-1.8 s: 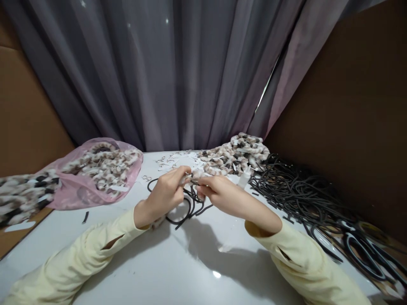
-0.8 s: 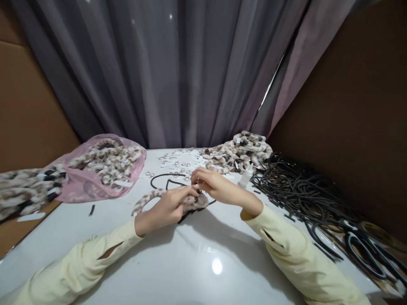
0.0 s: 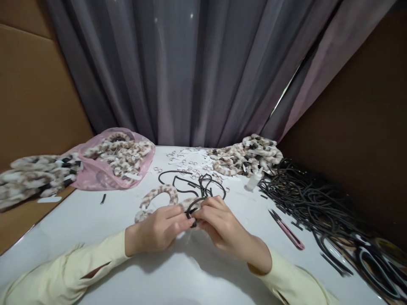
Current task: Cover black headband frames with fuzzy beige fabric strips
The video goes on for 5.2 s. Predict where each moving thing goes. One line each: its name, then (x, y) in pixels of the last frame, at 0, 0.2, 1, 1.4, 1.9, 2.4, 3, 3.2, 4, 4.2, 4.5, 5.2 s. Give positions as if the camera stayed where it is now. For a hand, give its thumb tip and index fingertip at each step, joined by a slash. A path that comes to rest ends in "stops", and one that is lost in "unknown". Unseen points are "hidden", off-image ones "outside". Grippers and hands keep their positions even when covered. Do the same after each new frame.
fuzzy beige spotted fabric loop: (191, 208) (195, 208) (206, 199) (202, 205) (196, 211) (192, 214) (180, 226) (183, 228) (185, 233) (185, 235) (178, 232) (176, 226)
thin black strip: (194, 204) (194, 201) (196, 206) (195, 203) (196, 210) (197, 202) (197, 213) (200, 206) (208, 204) (202, 207) (207, 199) (198, 201)
left hand: (182, 225)/(197, 225) (186, 222)/(196, 224) (194, 207)/(194, 212) (192, 202)/(191, 209) (188, 212)/(200, 211) (190, 204)/(194, 198) (195, 202)/(187, 207) (192, 199)/(187, 205) (193, 203)/(192, 206) (197, 206)/(195, 209) (196, 206)/(193, 210) (198, 202)/(193, 210)
right hand: (199, 219)/(194, 222) (205, 214)/(198, 221) (206, 212)/(195, 207) (209, 208)/(198, 199) (206, 216)/(197, 209) (203, 211)/(196, 199) (198, 211)/(202, 215) (203, 204)/(207, 208) (216, 201)/(213, 200) (208, 206)/(203, 204) (195, 207)/(196, 207) (200, 201)/(196, 207)

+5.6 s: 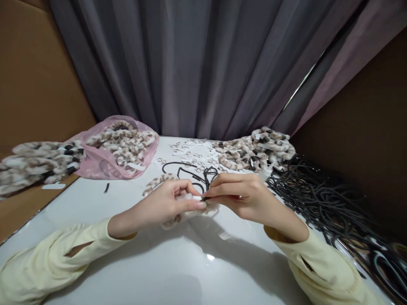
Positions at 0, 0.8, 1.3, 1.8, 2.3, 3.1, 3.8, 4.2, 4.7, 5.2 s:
fuzzy beige spotted fabric loop: (184, 215) (212, 213) (185, 212) (182, 207) (199, 195) (203, 207) (204, 207) (198, 205) (196, 203) (181, 202)
thin black strip: (206, 199) (212, 232) (215, 225) (209, 223) (193, 204) (203, 207) (201, 202) (201, 198) (198, 203) (188, 194)
left hand: (207, 203)/(198, 201) (195, 210)/(213, 208) (195, 182)/(192, 186) (193, 179)/(191, 180) (182, 195)/(194, 201) (185, 211)/(208, 213) (189, 200)/(196, 205) (186, 198)/(197, 204) (193, 191)/(192, 197) (189, 174)/(182, 180)
right hand: (212, 195)/(203, 202) (208, 190)/(202, 200) (217, 194)/(205, 197) (189, 193)/(190, 204) (198, 203)/(201, 219) (206, 201)/(203, 208) (214, 191)/(207, 181) (203, 200)/(200, 204) (205, 191)/(199, 195) (190, 194)/(188, 196)

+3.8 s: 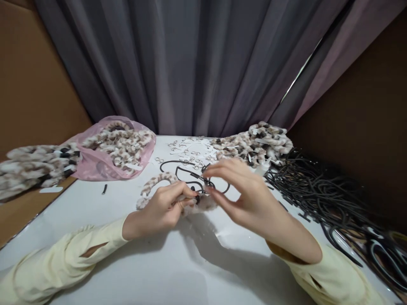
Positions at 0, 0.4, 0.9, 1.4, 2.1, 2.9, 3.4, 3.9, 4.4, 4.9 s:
fuzzy beige spotted fabric loop: (200, 204) (194, 202) (191, 200) (177, 200) (194, 189) (198, 194) (197, 215) (201, 218) (199, 213) (193, 208)
thin black strip: (197, 199) (196, 195) (194, 200) (185, 191) (187, 202) (189, 206) (198, 194) (198, 205) (189, 196) (195, 201)
left hand: (185, 198)/(192, 202) (182, 196)/(192, 201) (188, 188)/(188, 194) (184, 171)/(178, 178) (183, 192)/(187, 196) (185, 195)/(194, 193) (186, 190)/(193, 193) (187, 204)/(201, 205) (189, 220)/(189, 222) (185, 202)/(190, 212)
right hand: (209, 188)/(202, 178) (198, 197)/(196, 201) (200, 188)/(195, 193) (186, 192)/(184, 193) (190, 214)/(204, 224) (219, 234)/(202, 243) (210, 187)/(211, 202) (197, 191)/(200, 203) (202, 222)/(194, 216) (208, 203)/(197, 213)

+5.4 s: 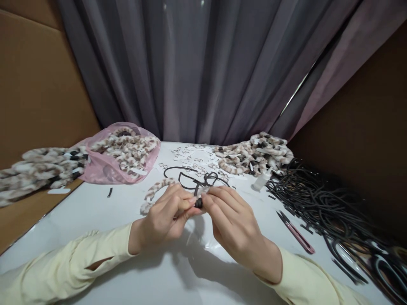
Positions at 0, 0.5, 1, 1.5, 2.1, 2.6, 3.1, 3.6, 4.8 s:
fuzzy beige spotted fabric loop: (200, 200) (209, 191) (183, 208) (179, 212) (193, 201) (191, 216) (186, 212) (184, 201) (198, 197)
thin black strip: (199, 202) (201, 201) (194, 209) (189, 197) (192, 206) (199, 193) (197, 218) (190, 220) (186, 221)
left hand: (197, 208)/(196, 210) (197, 223)/(202, 224) (190, 180)/(184, 188) (189, 180)/(182, 191) (191, 190)/(188, 198) (198, 189)/(188, 200) (193, 183)/(187, 194) (193, 190)/(183, 191) (181, 192)/(193, 191)
right hand: (209, 209)/(197, 202) (206, 226)/(200, 223) (205, 200)/(192, 193) (188, 201)/(187, 198) (199, 208)/(195, 213) (199, 187)/(202, 195) (203, 184)/(198, 174) unknown

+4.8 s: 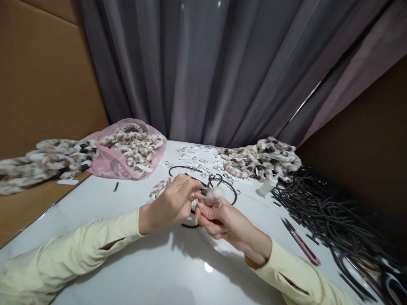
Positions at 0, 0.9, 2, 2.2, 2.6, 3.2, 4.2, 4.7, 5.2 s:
fuzzy beige spotted fabric loop: (207, 198) (200, 204) (186, 210) (187, 203) (196, 199) (195, 204) (193, 223) (187, 206) (189, 205)
thin black strip: (193, 222) (202, 220) (196, 187) (196, 215) (195, 217) (196, 218) (204, 202) (196, 181) (199, 188)
left hand: (189, 192)/(202, 192) (193, 189)/(192, 198) (193, 187)/(188, 183) (195, 189)/(188, 184) (197, 186)/(193, 189) (193, 185)/(192, 191) (206, 192)/(201, 200) (195, 179)/(187, 179) (195, 192)/(191, 186)
right hand: (195, 205)/(199, 219) (219, 199)/(209, 203) (201, 199)/(197, 196) (196, 194)/(193, 203) (192, 194)/(200, 210) (196, 203)/(199, 215) (201, 189)/(208, 199) (202, 195)/(197, 189) (195, 191)/(197, 214)

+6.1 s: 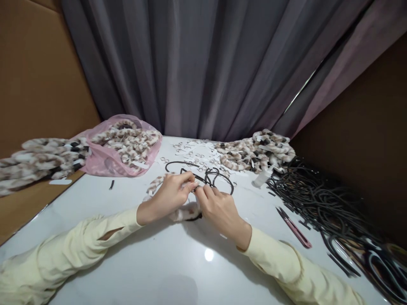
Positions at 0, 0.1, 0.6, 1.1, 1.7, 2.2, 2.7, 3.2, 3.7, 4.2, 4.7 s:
fuzzy beige spotted fabric loop: (187, 210) (187, 212) (185, 218) (185, 223) (194, 221) (203, 214) (205, 208) (202, 210) (191, 199) (194, 196) (196, 194)
thin black strip: (197, 193) (197, 195) (198, 194) (201, 197) (204, 199) (208, 207) (208, 205) (206, 209) (204, 211) (204, 208) (206, 205)
left hand: (195, 182)/(193, 188) (195, 182)/(193, 188) (197, 185)/(195, 190) (197, 191)/(199, 190) (199, 196)/(203, 196) (200, 207)/(207, 206) (204, 204)/(203, 215) (201, 208)/(198, 220) (197, 216)/(196, 222) (208, 199)/(203, 217) (209, 204)/(203, 217)
right hand: (204, 196)/(199, 196) (205, 195)/(199, 194) (205, 193)/(199, 197) (199, 189)/(201, 201) (199, 190)/(204, 200) (205, 203)/(204, 207) (208, 210)/(206, 197) (209, 206)/(202, 206) (200, 214)/(204, 223) (208, 215)/(202, 207) (203, 211)/(205, 193)

